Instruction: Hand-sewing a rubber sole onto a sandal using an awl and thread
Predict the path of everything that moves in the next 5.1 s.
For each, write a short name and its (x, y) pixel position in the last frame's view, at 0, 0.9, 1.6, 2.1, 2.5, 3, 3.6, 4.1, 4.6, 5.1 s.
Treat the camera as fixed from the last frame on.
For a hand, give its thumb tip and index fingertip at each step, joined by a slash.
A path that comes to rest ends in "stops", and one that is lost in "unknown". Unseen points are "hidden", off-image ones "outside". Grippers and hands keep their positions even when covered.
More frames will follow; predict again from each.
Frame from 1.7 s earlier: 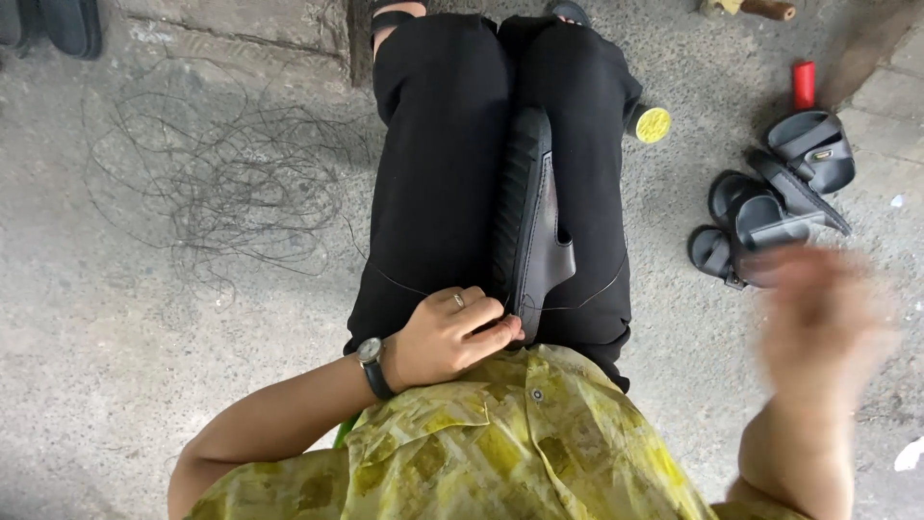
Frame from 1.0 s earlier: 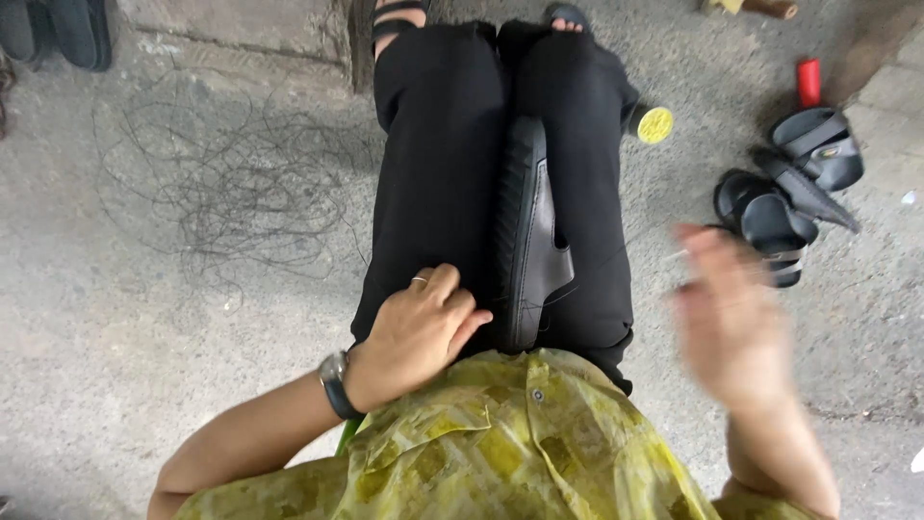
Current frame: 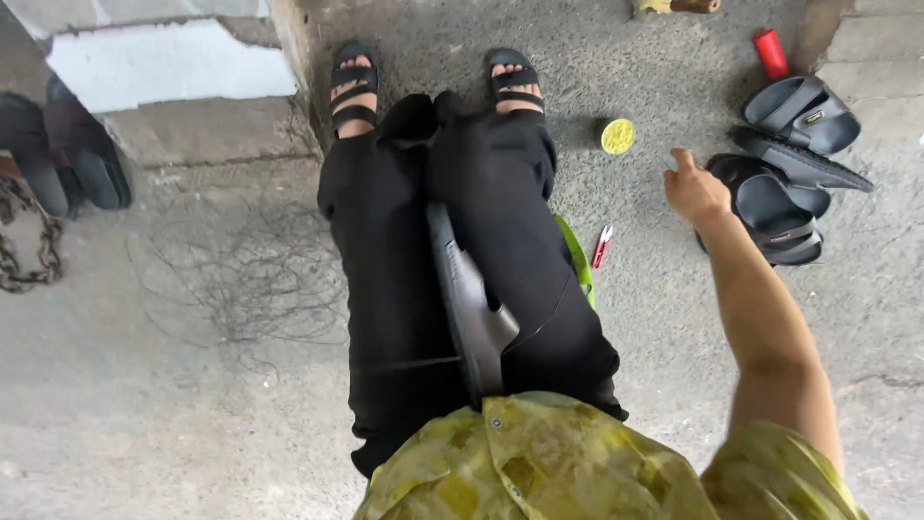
black rubber-soled slide sandal: (469, 300) (469, 300) (460, 301) (459, 298) (468, 290) (463, 294) (437, 300) (450, 289) (455, 295) (413, 305)
wooden-handled sewing awl: hidden hidden (476, 361) (484, 351) (482, 349) (474, 358) (507, 381) (501, 355) hidden hidden
black stitching thread: (459, 360) hidden (363, 344) (363, 344) (398, 349) (440, 355) (344, 381) (361, 367) (445, 352) (403, 330)
left hand: (245, 284)/(231, 251) (418, 230)/(389, 169) (458, 398)/(430, 335) (461, 382)/(435, 320) (458, 382)/(429, 339) (448, 375)/(434, 344) (447, 395)/(454, 387) (467, 377)/(466, 379) (458, 386)/(426, 357) (385, 294)/(408, 328)
right hand: (665, 172)/(672, 153) (653, 164)/(649, 148) (506, 369)/(468, 356) (521, 359)/(478, 348) (488, 363)/(478, 342) (484, 372)/(466, 351) (513, 382)/(506, 375) (514, 358)/(507, 358) (687, 236)/(680, 223) (505, 365)/(489, 361)

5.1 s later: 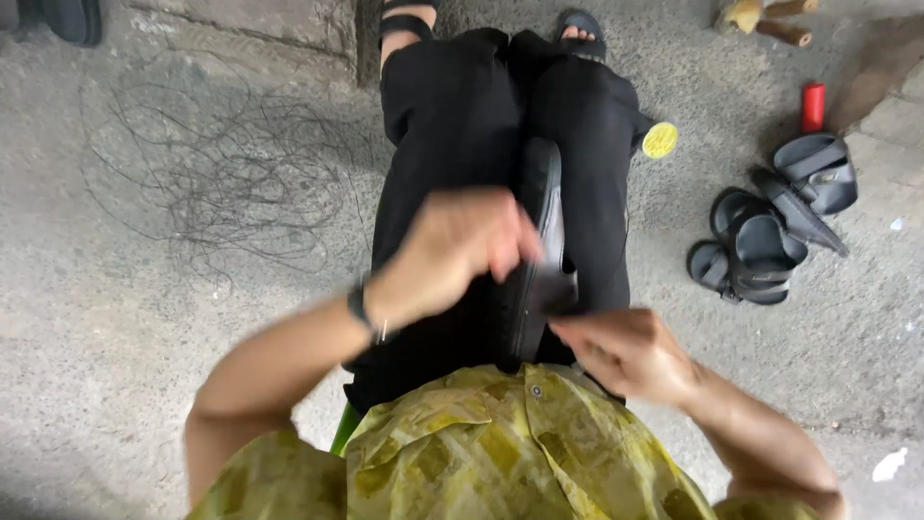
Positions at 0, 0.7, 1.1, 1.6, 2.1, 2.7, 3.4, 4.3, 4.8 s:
black rubber-soled slide sandal: (537, 253) (539, 253) (541, 250) (542, 251) (541, 245) (538, 247) (520, 261) (542, 249) (544, 246)
wooden-handled sewing awl: hidden (551, 306) (541, 301) (544, 309) (577, 326) (644, 304) (599, 328) (546, 294) (548, 306)
black stitching thread: (474, 276) (423, 222) (413, 254) (403, 289) (426, 297) (559, 305) (507, 261) (429, 276) (385, 285)
left hand: (513, 232)/(519, 276) (515, 331)/(530, 235) (518, 329)/(531, 239) (511, 312)/(509, 289) (536, 331)/(535, 331) (511, 332)/(471, 301) (499, 165)/(481, 227) (523, 325)/(534, 234) (497, 335)/(512, 335)
right hand: (573, 337)/(557, 330) (590, 326)/(546, 299) (551, 313)/(541, 292) (552, 324)/(545, 296) (586, 341)/(583, 320) (640, 333)/(657, 281) (566, 325)/(558, 304) (571, 310)/(546, 288) (551, 319)/(548, 295)

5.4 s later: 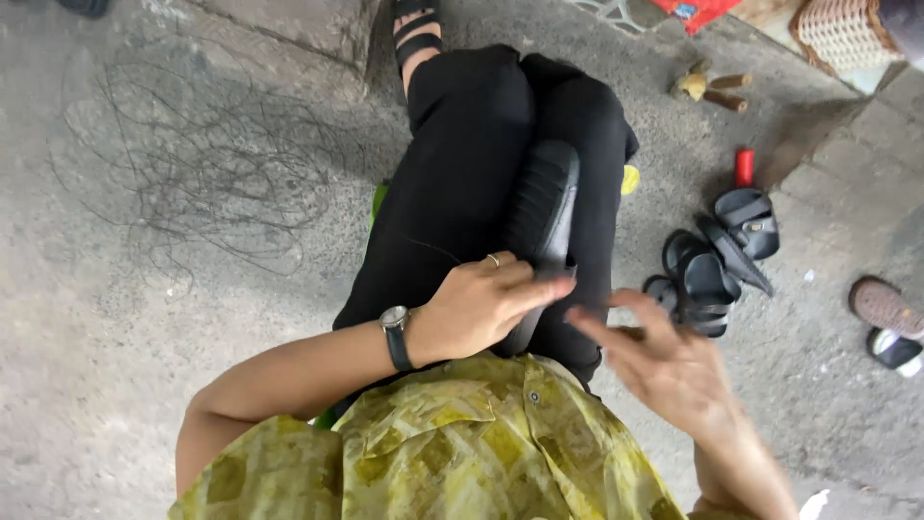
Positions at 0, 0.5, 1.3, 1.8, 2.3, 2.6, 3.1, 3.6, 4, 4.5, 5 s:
wooden-handled sewing awl: (624, 332) (574, 304) (602, 289) (603, 311) (599, 299) (613, 306) (563, 274) (559, 273) (545, 274) (553, 277) (572, 285)
black stitching thread: (437, 253) (450, 261) (540, 295) (533, 219) (503, 206) (484, 198) (453, 185) (453, 185) (435, 207) (413, 233) (443, 241)
left hand: (538, 299)/(562, 282) (550, 314)/(544, 318) (531, 300)/(502, 306) (551, 139)/(552, 195) (533, 221)/(531, 162) (519, 274)/(550, 175) (527, 297)/(544, 211) (527, 294)/(544, 214) (521, 291)/(515, 238) (525, 288)/(526, 256) (541, 301)/(536, 300)
right hand: (618, 331)/(583, 313) (583, 314)/(577, 304) (572, 310)/(599, 251) (575, 300)/(561, 294) (571, 314)/(589, 267) (586, 321)/(607, 281) (593, 287)/(559, 263) (593, 293)/(558, 267) (551, 290)/(549, 267) (568, 290)/(548, 268) (595, 296)/(581, 295)

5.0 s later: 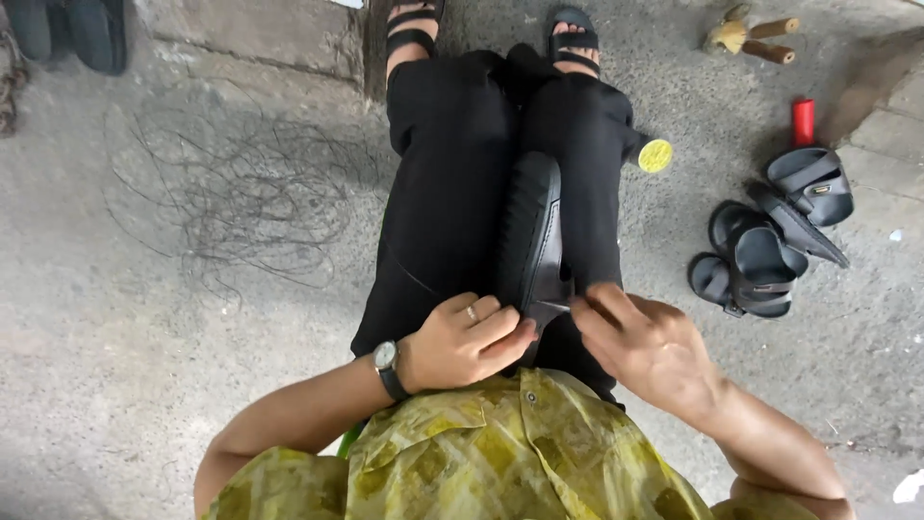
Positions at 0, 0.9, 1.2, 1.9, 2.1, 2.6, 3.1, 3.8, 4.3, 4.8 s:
wooden-handled sewing awl: (570, 309) (838, 291) (588, 346) (558, 291) (556, 287) (545, 289) (552, 291) (578, 318) (596, 336) (575, 294)
black stitching thread: (420, 285) (542, 300) (635, 228) (433, 193) (433, 193) hidden hidden (424, 280) (610, 251) (603, 217)
left hand: (534, 333)/(530, 331) (526, 333)/(493, 286) (514, 305)/(529, 318) (526, 307)/(545, 223) (524, 310)/(541, 221) (520, 307)/(499, 266) (513, 312)/(511, 286) (516, 314)/(518, 323) (520, 282)/(543, 302) (470, 164)/(468, 143)
right hand: (596, 320)/(581, 319) (814, 285)/(795, 278) (581, 336)/(578, 286) (596, 303)/(556, 279) (597, 301)/(555, 276) (550, 303)/(549, 282) (574, 306)/(547, 284) (748, 283)/(768, 286) (603, 322)/(583, 317) (596, 302)/(565, 270)

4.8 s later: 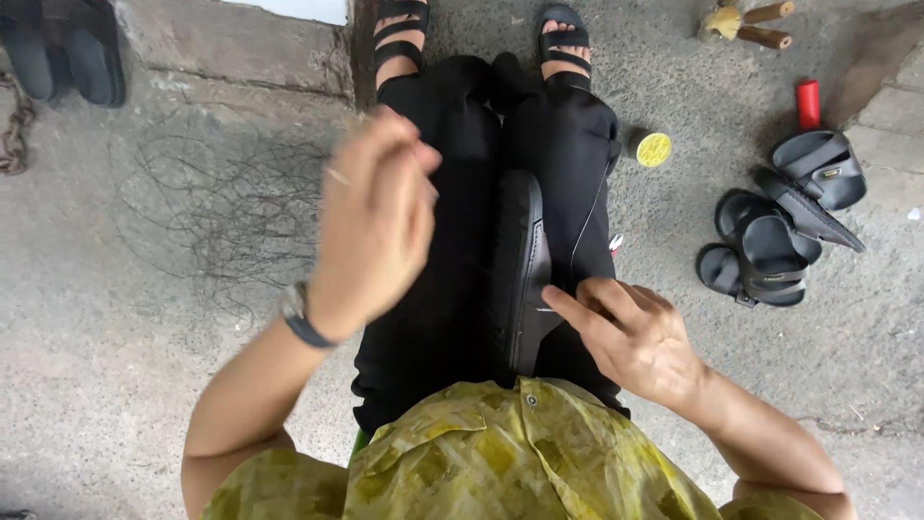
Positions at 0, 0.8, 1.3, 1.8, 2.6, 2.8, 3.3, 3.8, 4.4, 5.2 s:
wooden-handled sewing awl: (560, 311) (542, 298) (556, 317) (572, 339) (569, 320) (560, 329) (535, 351) hidden hidden (551, 290)
black stitching thread: (582, 234) (577, 241) (584, 243) (408, 295) (560, 274) (563, 266) (566, 249) (536, 301) (502, 246) (419, 218)
left hand: (442, 192)/(438, 171) (516, 322)/(482, 307) (529, 315)/(518, 289) (523, 342)/(517, 339) (526, 328)/(512, 340) (529, 337)/(510, 335) (526, 336)/(519, 335) (521, 325)/(489, 274) (468, 118)/(505, 188) (524, 306)/(516, 244)
right hand: (583, 317)/(549, 287) (548, 312)/(544, 289) (616, 308)/(566, 291) (605, 340)/(595, 346) (580, 325)/(578, 324) (716, 348)/(695, 342) (538, 330)/(528, 321) unknown

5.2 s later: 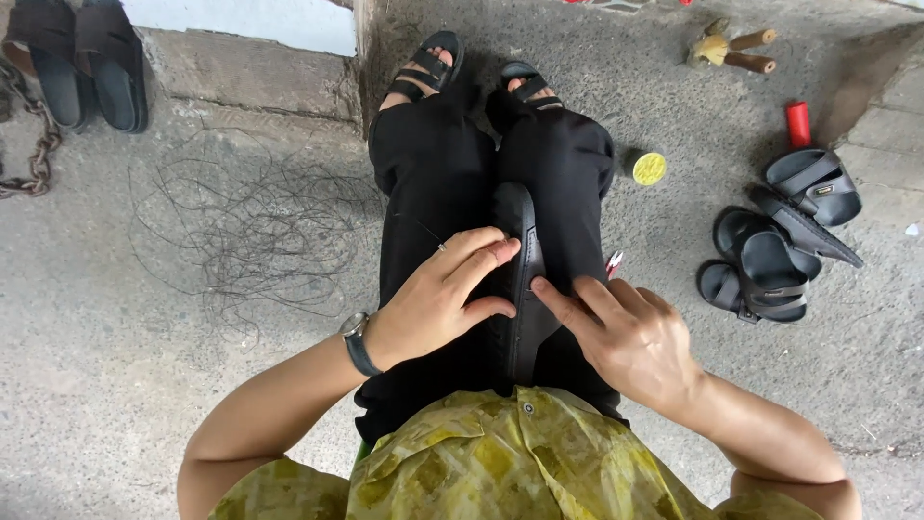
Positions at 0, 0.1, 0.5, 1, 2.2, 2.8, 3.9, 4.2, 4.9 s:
wooden-handled sewing awl: (546, 295) (546, 296) (540, 292) (536, 300) (590, 303) (568, 293) (538, 288) (539, 288) (559, 309)
black stitching thread: (427, 230) (427, 230) (427, 230) (403, 293) (548, 303) (481, 231) (490, 260) (492, 268) hidden
left hand: (520, 310)/(512, 250) (521, 309)/(515, 251) (520, 308)/(507, 253) (494, 339)/(499, 335) (518, 326)/(484, 300) (454, 141)/(461, 179) (522, 298)/(498, 262) (494, 309)/(499, 306) (516, 315)/(521, 320)
right hand: (586, 300)/(539, 281) (589, 302)/(542, 281) (570, 305)/(538, 285) (544, 308)/(535, 285) (611, 303)/(604, 284) (565, 298)/(551, 276) (554, 291)/(537, 275) (545, 301)/(537, 276) (588, 317)/(569, 300)

